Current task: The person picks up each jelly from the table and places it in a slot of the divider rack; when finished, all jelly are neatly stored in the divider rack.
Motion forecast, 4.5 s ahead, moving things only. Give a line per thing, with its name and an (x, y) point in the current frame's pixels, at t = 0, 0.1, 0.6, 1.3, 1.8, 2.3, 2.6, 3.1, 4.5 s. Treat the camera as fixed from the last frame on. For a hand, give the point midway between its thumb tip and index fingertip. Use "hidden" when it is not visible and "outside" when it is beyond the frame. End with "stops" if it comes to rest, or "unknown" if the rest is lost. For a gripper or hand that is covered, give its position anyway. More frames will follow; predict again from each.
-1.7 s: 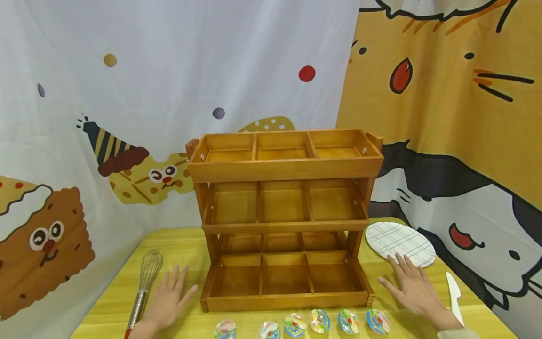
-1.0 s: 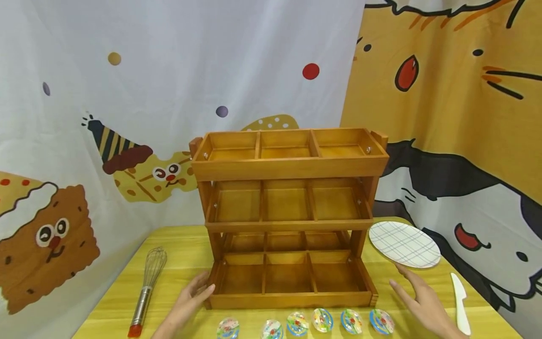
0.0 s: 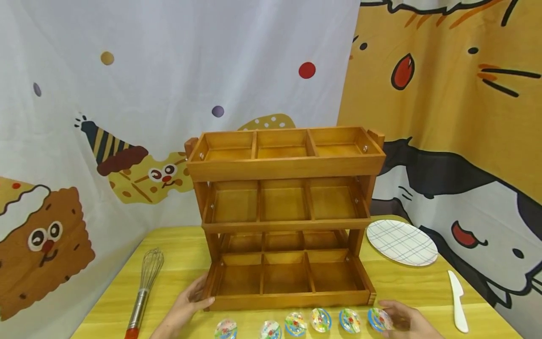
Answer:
jelly cup with colorful lid: (379, 319) (379, 319) (380, 319) (375, 313) (339, 288) (285, 267) (253, 262) (233, 266) (231, 273)
right hand: (384, 318) (385, 320) (382, 320) (375, 314) (340, 289) (285, 269) (253, 264) (232, 270) (264, 262)

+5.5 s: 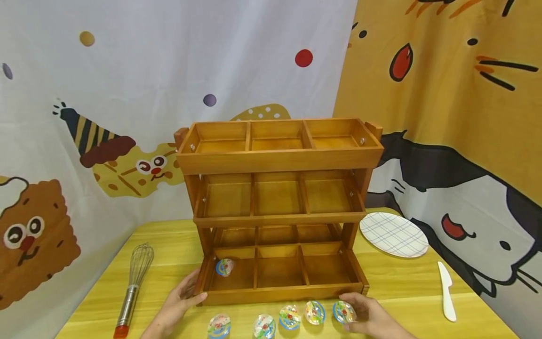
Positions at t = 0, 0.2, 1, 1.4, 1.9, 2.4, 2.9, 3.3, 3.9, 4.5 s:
jelly cup with colorful lid: (344, 312) (343, 312) (345, 303) (315, 271) (257, 256) (234, 274) (234, 279) stops
right hand: (345, 313) (344, 314) (345, 303) (313, 272) (256, 259) (235, 278) (235, 281) (238, 278) (324, 299) (316, 313)

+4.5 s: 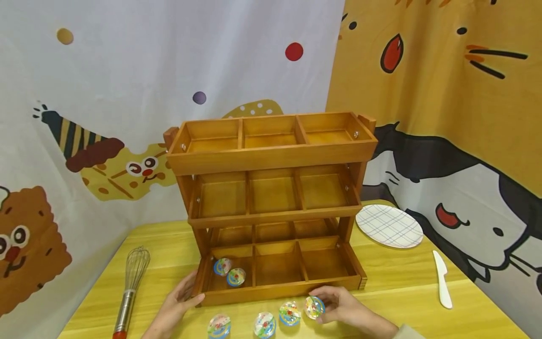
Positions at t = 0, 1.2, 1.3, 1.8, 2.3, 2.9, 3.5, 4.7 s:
jelly cup with colorful lid: (314, 307) (271, 256) (266, 255) stops
jelly cup with colorful lid: (290, 314) (290, 314) (290, 314) (290, 314) (290, 314) (290, 314) (287, 313) (281, 266)
right hand: (315, 309) (274, 257) (268, 257) (265, 260) (269, 256) (297, 298) (286, 313) (280, 270)

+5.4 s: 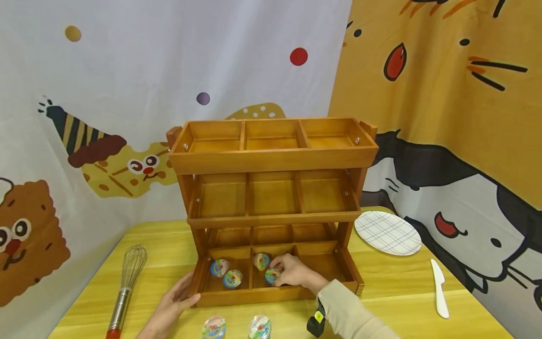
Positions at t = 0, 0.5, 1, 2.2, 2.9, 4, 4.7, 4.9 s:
jelly cup with colorful lid: (260, 328) (260, 328) (260, 327) (285, 281) (309, 258) hidden (307, 258) (307, 258)
right hand: (273, 280) (272, 268) (263, 328) (284, 285) (309, 260) (290, 256) (210, 327) (209, 328)

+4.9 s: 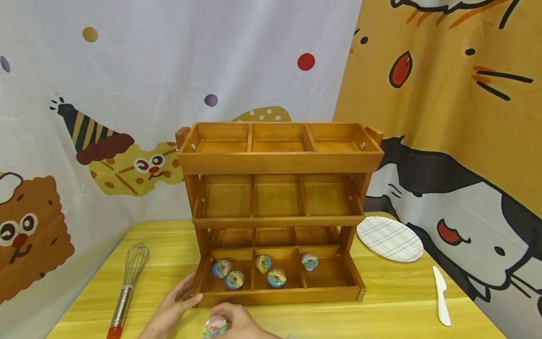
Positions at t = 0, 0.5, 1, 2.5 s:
jelly cup with colorful lid: (215, 328) (230, 330) (304, 324) (325, 275)
right hand: (211, 329) (229, 331) (303, 326) (327, 275)

